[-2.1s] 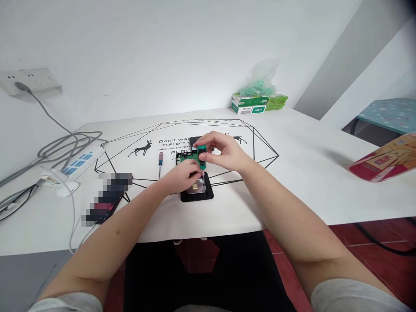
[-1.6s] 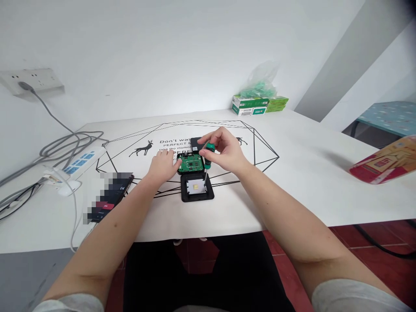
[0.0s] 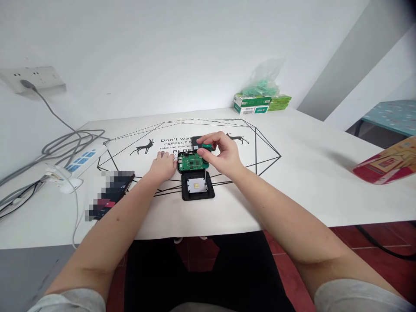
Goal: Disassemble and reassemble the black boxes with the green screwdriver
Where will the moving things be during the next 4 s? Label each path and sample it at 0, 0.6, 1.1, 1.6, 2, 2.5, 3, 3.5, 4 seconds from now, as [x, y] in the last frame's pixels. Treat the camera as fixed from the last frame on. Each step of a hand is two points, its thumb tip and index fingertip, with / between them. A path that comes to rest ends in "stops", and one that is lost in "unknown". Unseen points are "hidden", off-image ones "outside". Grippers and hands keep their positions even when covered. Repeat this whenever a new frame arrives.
right hand: [196, 152]/[205, 147] [195, 153]/[201, 147] [202, 147]/[208, 147] [197, 157]/[206, 149] [210, 151]/[208, 151] [210, 143]/[208, 148] [210, 142]/[205, 146] [208, 143]/[203, 144] [211, 146]/[206, 146]

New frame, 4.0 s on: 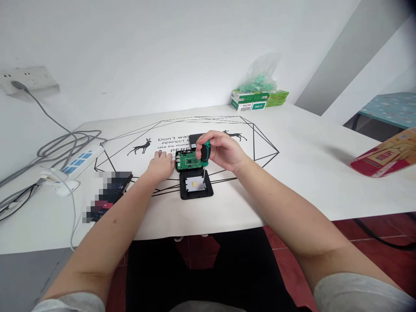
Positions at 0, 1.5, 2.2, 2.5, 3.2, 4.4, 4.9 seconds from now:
left hand: [173, 160]/[171, 159] [173, 160]/[171, 158] [173, 160]/[172, 159] [173, 160]/[171, 159] [173, 160]/[172, 159] [172, 154]/[177, 151] [200, 185]/[199, 181]
right hand: [208, 143]/[204, 143] [206, 147]/[209, 144] [201, 154]/[209, 141] [205, 145]/[207, 142] [209, 149]/[211, 144] [208, 154]/[211, 148] [200, 158]/[208, 147]

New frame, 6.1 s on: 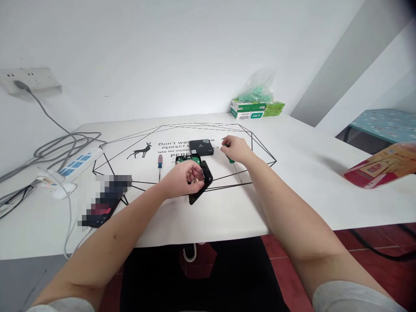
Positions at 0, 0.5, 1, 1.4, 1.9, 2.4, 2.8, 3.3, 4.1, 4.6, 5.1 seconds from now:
black box cover with label and metal plate: [202, 182] [188, 156] [197, 152] [197, 166] stops
black box base with green circuit board: [188, 159] [188, 159] [188, 168] [191, 177] [195, 178] stops
left hand: [201, 185]/[198, 176] [192, 154]/[185, 152] [175, 166]/[175, 166] [184, 172]/[180, 172] [193, 171]/[190, 159] [193, 178]/[190, 160] [191, 177]/[190, 161] [190, 179]/[192, 163] [186, 174]/[190, 161] [187, 174]/[186, 157] [187, 174]/[187, 159]
right hand: [221, 148]/[221, 146] [196, 160]/[192, 147] [198, 169]/[196, 145] [201, 181]/[192, 159] [198, 182]/[189, 160] [197, 183]/[189, 161] [197, 184]/[190, 161] [197, 183]/[192, 162] [204, 175]/[200, 162] [203, 176]/[199, 165] [203, 176]/[202, 167]

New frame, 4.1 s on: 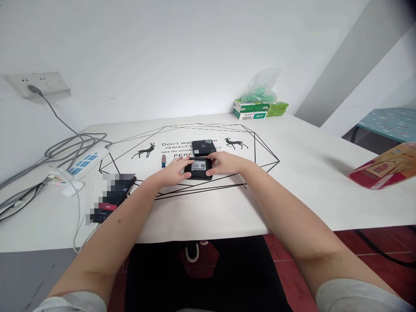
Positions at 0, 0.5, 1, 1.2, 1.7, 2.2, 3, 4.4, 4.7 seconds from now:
green and black screwdriver: hidden hidden hidden hidden hidden [228, 159] [201, 153] [210, 150] [209, 151]
left hand: [190, 174]/[193, 161] [191, 174]/[190, 157] [190, 174]/[191, 159] [191, 174]/[191, 159] [173, 159]/[176, 160] [174, 160]/[175, 163] [176, 163]/[178, 159] [182, 163]/[188, 164] [183, 165]/[190, 164]
right hand: [207, 174]/[203, 162] [206, 175]/[202, 165] [206, 176]/[205, 167] [205, 178]/[201, 163] [205, 180]/[200, 161] [220, 153]/[228, 154] [201, 152]/[204, 151] [211, 140]/[218, 146] [211, 142]/[217, 147]

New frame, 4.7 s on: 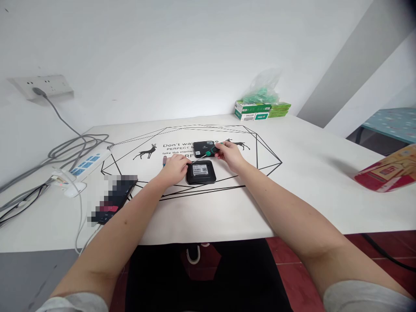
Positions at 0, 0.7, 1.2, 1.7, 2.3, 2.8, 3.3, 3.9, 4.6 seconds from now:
green and black screwdriver: [211, 153] [203, 153] [199, 155] [210, 153] [209, 157] [209, 157] [204, 153] [200, 155] [224, 146]
left hand: [184, 166]/[191, 165] [171, 165]/[177, 160] [172, 164]/[177, 161] [185, 163]/[189, 162] [190, 165]/[194, 165] [191, 175]/[196, 165] [168, 165]/[175, 153] [170, 164]/[176, 158] [200, 186]/[199, 163]
right hand: [212, 143]/[218, 148] [203, 154]/[208, 150] [200, 158]/[202, 152] [212, 146]/[214, 147] [209, 150]/[212, 152] [208, 150]/[212, 152] [206, 151]/[211, 149] [202, 154]/[205, 151] [227, 140]/[230, 141]

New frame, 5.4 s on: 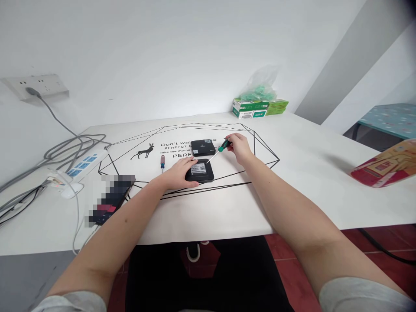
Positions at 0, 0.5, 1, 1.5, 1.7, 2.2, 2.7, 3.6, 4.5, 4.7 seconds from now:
green and black screwdriver: [224, 146] [227, 144] [225, 141] [220, 140] [215, 142] [210, 143] [211, 144] [214, 144] [210, 142] [210, 142]
left hand: [198, 185]/[198, 162] [198, 185]/[197, 160] [198, 188]/[196, 155] [197, 188]/[189, 158] [198, 188]/[189, 158] unknown
right hand: [227, 140]/[228, 139] [229, 138]/[234, 138] [228, 134]/[237, 133] [222, 136]/[227, 130] [213, 140]/[216, 133] [213, 138]/[211, 133] [211, 140]/[210, 132] [211, 138]/[215, 134] [213, 137]/[208, 131] [212, 138]/[210, 131]

